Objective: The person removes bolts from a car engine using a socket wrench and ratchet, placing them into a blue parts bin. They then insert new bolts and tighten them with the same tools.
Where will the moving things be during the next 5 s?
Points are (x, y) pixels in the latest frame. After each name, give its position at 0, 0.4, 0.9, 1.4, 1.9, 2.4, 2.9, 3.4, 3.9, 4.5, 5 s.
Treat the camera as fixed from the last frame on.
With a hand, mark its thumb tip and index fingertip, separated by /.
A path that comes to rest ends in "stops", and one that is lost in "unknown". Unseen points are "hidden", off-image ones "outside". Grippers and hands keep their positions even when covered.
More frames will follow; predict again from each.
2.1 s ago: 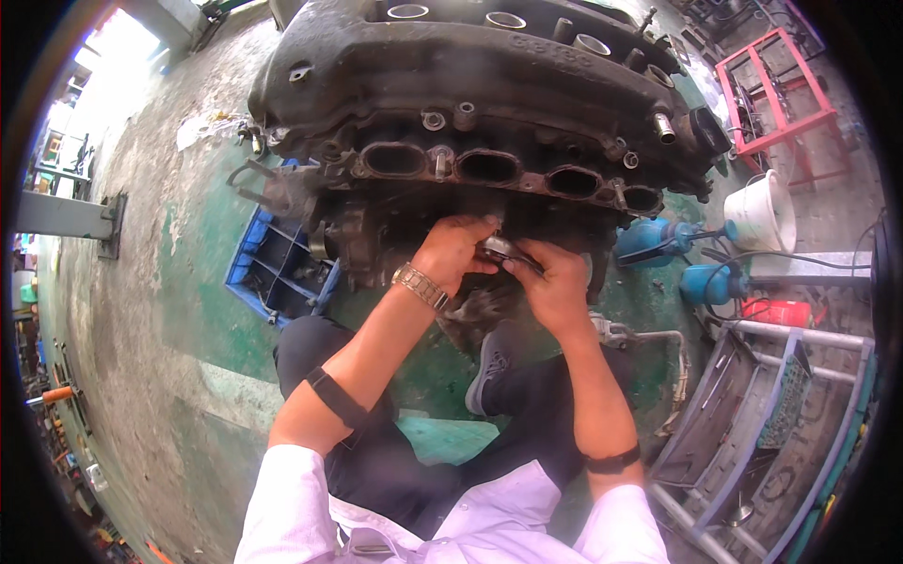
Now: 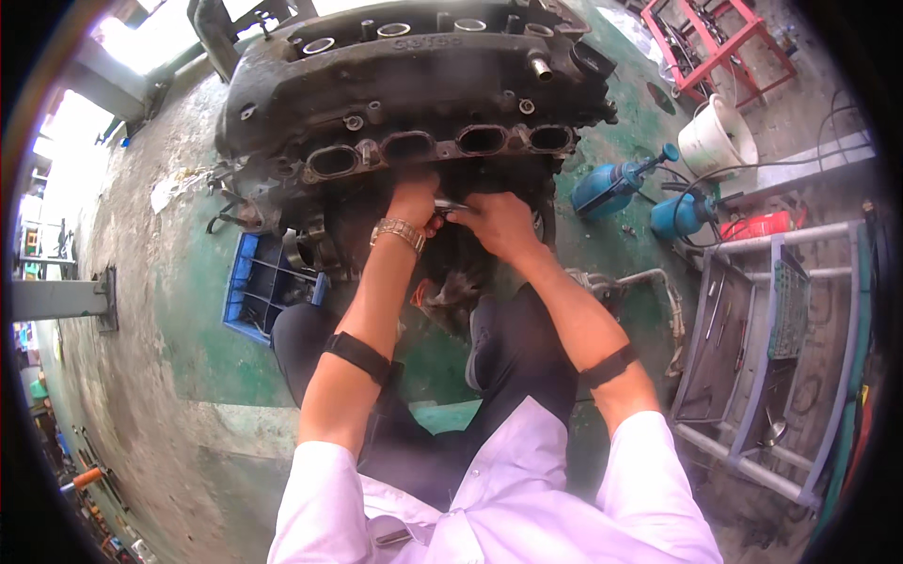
chrome ratchet wrench: (457, 209) (457, 207) (462, 195) (467, 198) (465, 214) (460, 215) (441, 224) hidden hidden (526, 279) (561, 317)
chrome socket: hidden hidden hidden hidden hidden hidden hidden hidden (450, 220) (502, 254) (522, 320)
left hand: (437, 174)/(441, 192) (444, 175)/(435, 192) (440, 168)/(443, 191) (448, 174)/(444, 190) (444, 171)/(442, 204) (445, 179)/(430, 194) (438, 188)/(427, 204) (438, 186)/(419, 198) (460, 224)/(444, 232) (512, 258)/(509, 267) (532, 338)/(537, 311)
right hand: (450, 218)/(470, 213) (450, 215)/(473, 216) (461, 205)/(481, 196) (461, 210)/(478, 201) (447, 219)/(468, 221) (444, 219)/(464, 225) (427, 227)/(428, 232) (410, 232)/(407, 220) (431, 261)/(434, 254) (532, 287)/(538, 270) (574, 317)/(575, 305)

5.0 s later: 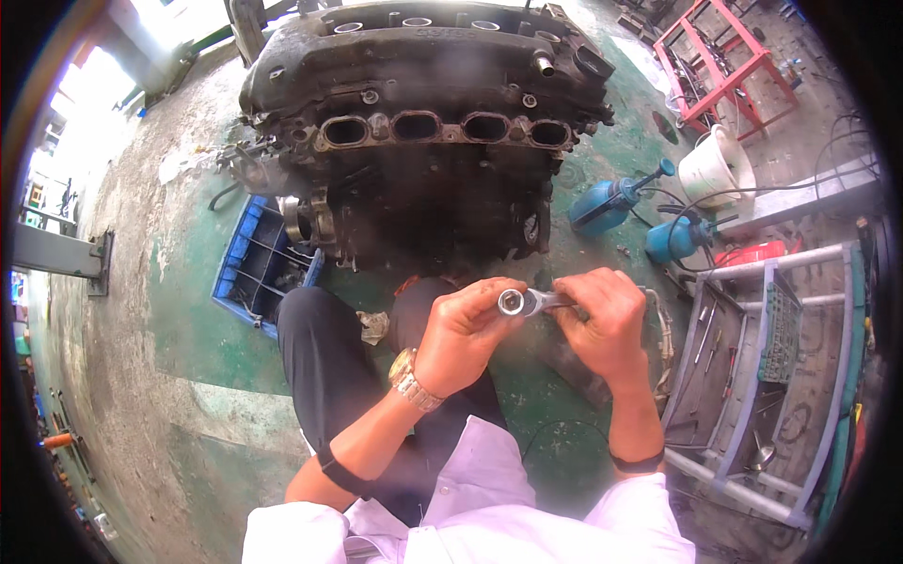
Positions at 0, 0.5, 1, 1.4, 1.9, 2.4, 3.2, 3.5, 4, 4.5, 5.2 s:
chrome ratchet wrench: (550, 300) (552, 351) (536, 357) (507, 371) (498, 373) (501, 367) (495, 362) (496, 349) (540, 321) (553, 303) (556, 316)
chrome socket: (511, 300) (515, 366) (498, 363) (469, 345) (468, 341) (472, 336) (462, 337) (455, 332) (435, 316) (402, 293) (333, 216)
left hand: (519, 319)/(526, 292) (512, 374)/(524, 345) (504, 380)/(507, 347) (482, 365)/(481, 355) (474, 345)/(480, 355) (467, 330)/(480, 329) (452, 322)/(455, 332) (438, 319)/(443, 326) (426, 306)/(429, 304) (416, 299)/(412, 277) (336, 221)/(333, 202)
right hand: (563, 304)/(565, 288) (555, 352)/(562, 338) (540, 358)/(546, 343) (512, 377)/(522, 361) (504, 380)/(516, 364) (505, 378)/(515, 360) (495, 371)/(500, 353) (497, 362)/(503, 346) (534, 339)/(534, 326) (552, 318)/(549, 309) (552, 330)/(553, 323)

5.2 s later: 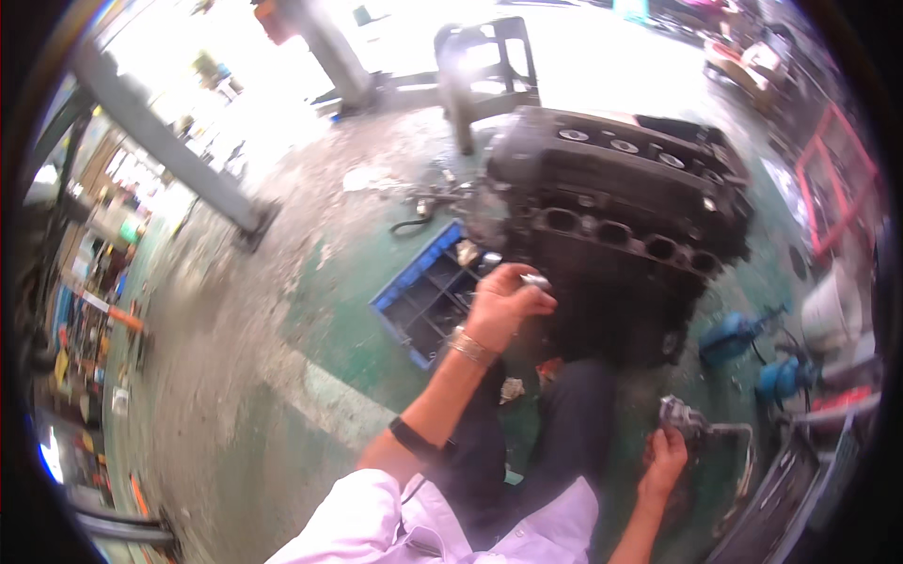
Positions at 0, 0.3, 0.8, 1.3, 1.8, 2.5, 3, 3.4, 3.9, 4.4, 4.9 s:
chrome ratchet wrench: (666, 420) (663, 428) (673, 432) (671, 423) (670, 422) (665, 425) (661, 428) (664, 434) (665, 431) (669, 428) (690, 369)
chrome socket: (535, 282) (545, 221) (583, 200) (589, 202) (559, 228) (515, 266) (539, 253) (572, 195) (574, 200) (566, 210) (409, 308)
left hand: (537, 287)/(537, 271) (551, 228)/(548, 215) (588, 209)/(578, 197) (591, 210)/(582, 200) (584, 209)/(589, 196) (499, 253)/(517, 270) (536, 239)/(532, 255) (585, 200)/(569, 190) (584, 206)/(573, 197) (571, 210)/(562, 219) (404, 302)/(417, 314)
right hand: (659, 432)/(661, 426) (657, 438)/(660, 432) (665, 441)/(668, 435) (665, 431)/(666, 424) (667, 428)/(666, 425) (664, 433)/(666, 429) (657, 438)/(658, 436) (659, 444)/(660, 442) (659, 441)/(660, 440) (660, 435)/(657, 433) (680, 385)/(677, 405)

